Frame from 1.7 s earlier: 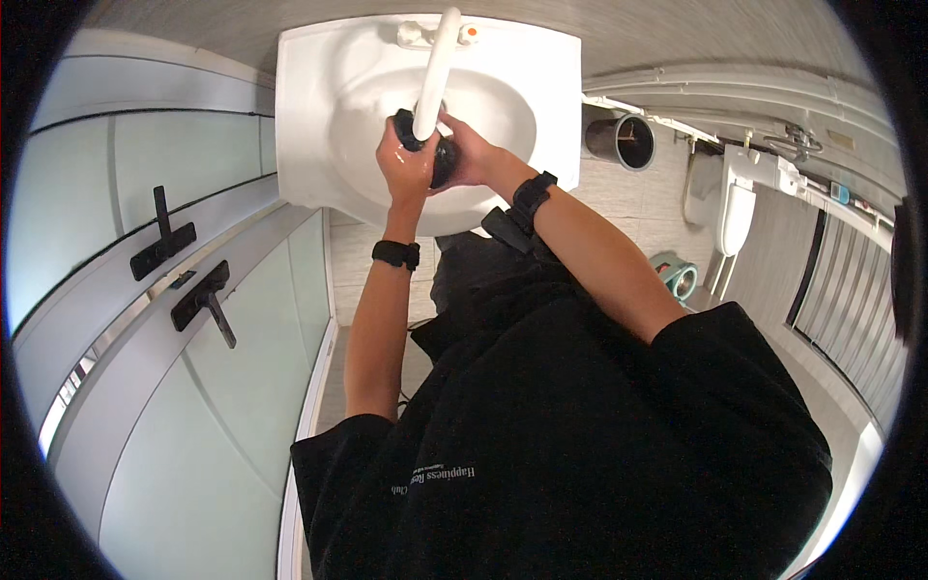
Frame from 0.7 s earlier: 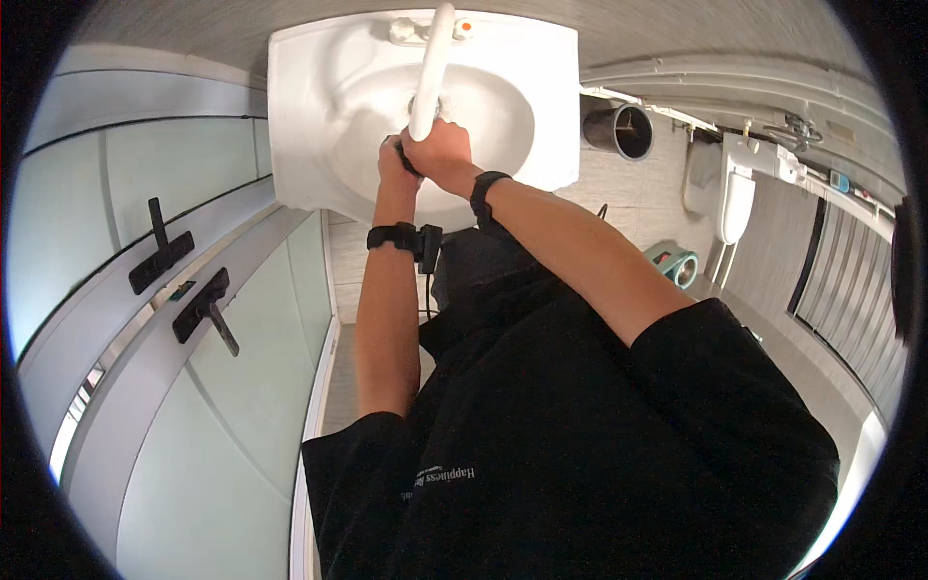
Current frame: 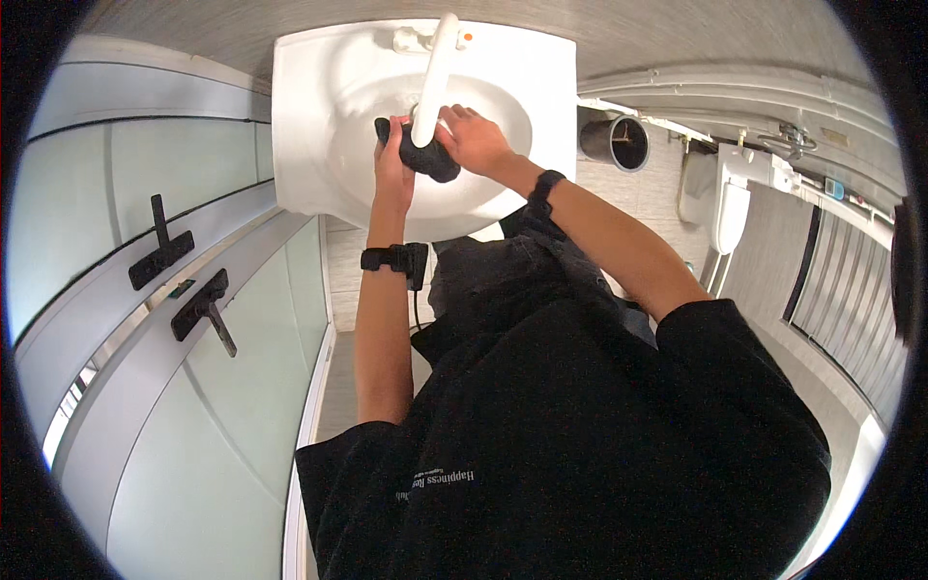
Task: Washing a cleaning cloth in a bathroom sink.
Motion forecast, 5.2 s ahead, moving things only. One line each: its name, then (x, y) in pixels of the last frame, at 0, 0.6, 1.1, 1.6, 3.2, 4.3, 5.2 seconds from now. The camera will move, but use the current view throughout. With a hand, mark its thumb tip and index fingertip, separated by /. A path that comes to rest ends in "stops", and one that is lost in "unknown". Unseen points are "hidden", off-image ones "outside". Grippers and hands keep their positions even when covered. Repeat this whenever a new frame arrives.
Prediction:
yellow-green and dark gray cleaning cloth: (422, 152) (442, 166) (436, 162) (439, 157) (427, 145) (425, 142) (437, 146)
left hand: (389, 121)/(405, 119) (417, 139)/(418, 130) (402, 130)/(421, 141) (408, 149)/(421, 145) (416, 150)/(417, 118) (397, 135)/(403, 128) (419, 144)/(411, 138)
right hand: (433, 127)/(444, 120) (436, 136)/(440, 139) (432, 135)/(432, 135) (449, 95)/(430, 116) (450, 97)/(427, 124) (444, 107)/(430, 111) (440, 107)/(443, 105)

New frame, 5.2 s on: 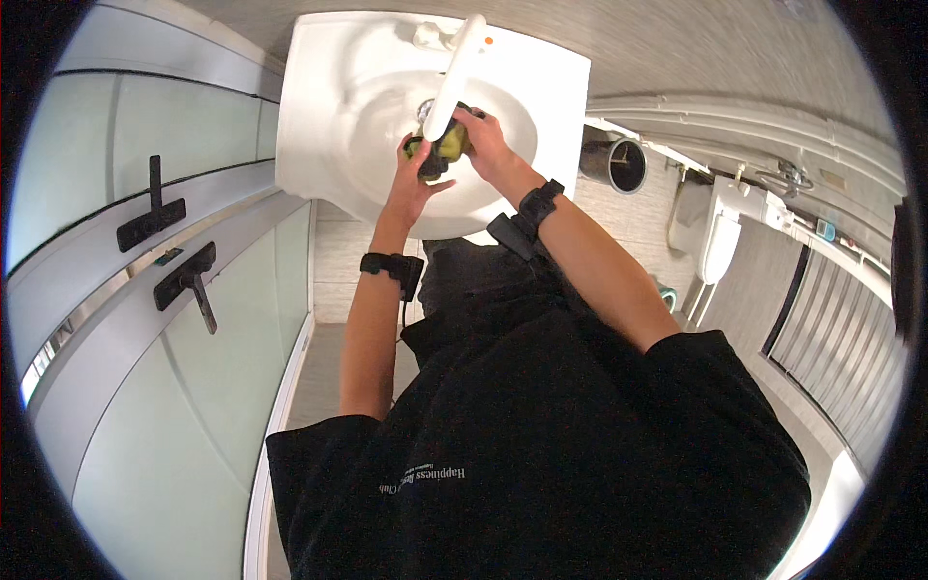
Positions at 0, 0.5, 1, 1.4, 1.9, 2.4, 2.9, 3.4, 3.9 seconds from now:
yellow-green and dark gray cleaning cloth: (442, 145) (435, 146) (447, 148) (443, 139) (434, 169) (443, 151) (439, 158) (452, 170) (521, 149)
left hand: (425, 140)/(416, 134) (434, 128)/(426, 129) (474, 138)/(454, 117) (436, 122)/(429, 126) (401, 127)/(425, 118) (419, 111)/(433, 109) (402, 135)/(421, 125) (414, 146)/(424, 149) (527, 128)/(514, 126)
right hand: (451, 106)/(453, 105) (436, 112)/(421, 126) (439, 110)/(416, 121) (429, 124)/(426, 133) (403, 132)/(417, 138) (441, 121)/(459, 133) (482, 68)/(473, 38) (464, 65)/(476, 46) (501, 107)/(475, 138)

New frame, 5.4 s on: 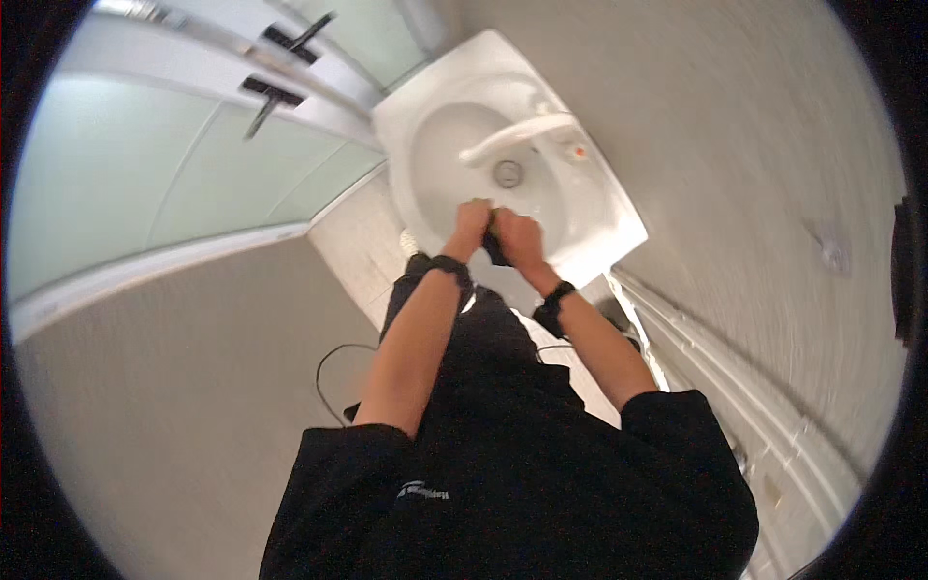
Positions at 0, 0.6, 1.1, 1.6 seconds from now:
yellow-green and dark gray cleaning cloth: (494, 239) (450, 220) (281, 298) (270, 376)
left hand: (489, 211)/(486, 209) (425, 208)/(434, 203) (305, 330)/(299, 311) (287, 404)/(274, 406)
right hand: (498, 220)/(501, 219) (470, 209)/(477, 196) (268, 276)/(259, 264) (250, 326)/(243, 317)

